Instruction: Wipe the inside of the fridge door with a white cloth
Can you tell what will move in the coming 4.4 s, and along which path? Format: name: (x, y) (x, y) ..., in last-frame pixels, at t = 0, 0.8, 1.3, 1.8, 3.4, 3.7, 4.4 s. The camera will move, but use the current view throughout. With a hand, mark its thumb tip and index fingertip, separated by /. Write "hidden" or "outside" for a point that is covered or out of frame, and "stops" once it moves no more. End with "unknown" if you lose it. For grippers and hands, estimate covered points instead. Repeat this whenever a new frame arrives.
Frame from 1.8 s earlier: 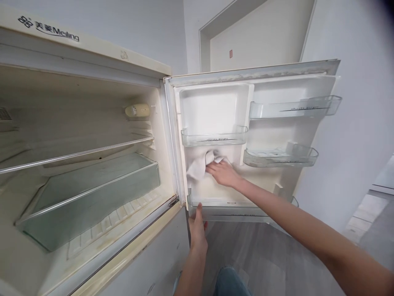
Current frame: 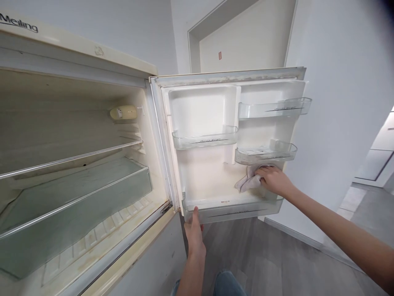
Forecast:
white cloth: (249, 180) (230, 177) (215, 178) (193, 172) hidden (195, 208) (232, 203)
left hand: (195, 206)/(195, 211) (193, 209)/(194, 212) (194, 207)/(196, 211) (193, 208)/(195, 211) (192, 208)/(195, 210) (192, 209)/(195, 209) (193, 209)/(183, 213)
right hand: (263, 178)/(257, 180) (244, 181)/(234, 179) (223, 183)/(211, 182) (196, 184)/(186, 180) unknown

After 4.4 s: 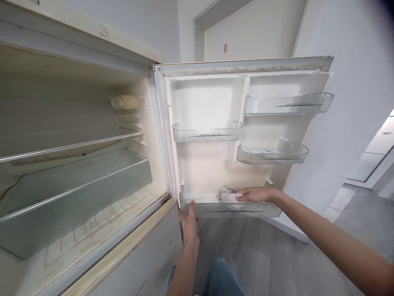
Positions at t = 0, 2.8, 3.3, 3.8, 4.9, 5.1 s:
white cloth: (230, 197) (236, 211) (188, 210) (225, 215) (247, 214) (238, 218)
right hand: (236, 199)/(234, 203) (216, 218)/(227, 205) (182, 223)/(175, 218) (219, 221)/(217, 215) (260, 206)/(258, 212) (248, 210)/(248, 215)

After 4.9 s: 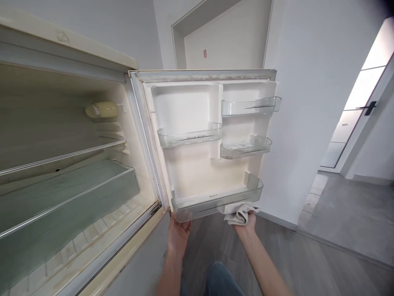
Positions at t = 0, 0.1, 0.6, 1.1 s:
white cloth: (238, 213) (229, 218) (190, 235) (195, 257)
left hand: (175, 212)/(180, 208) (176, 215)/(179, 214) (175, 257)/(176, 255) (165, 253)/(177, 249)
right hand: (248, 204)/(247, 210) (238, 209)/(238, 214) (197, 221)/(193, 219) (200, 238)/(192, 244)

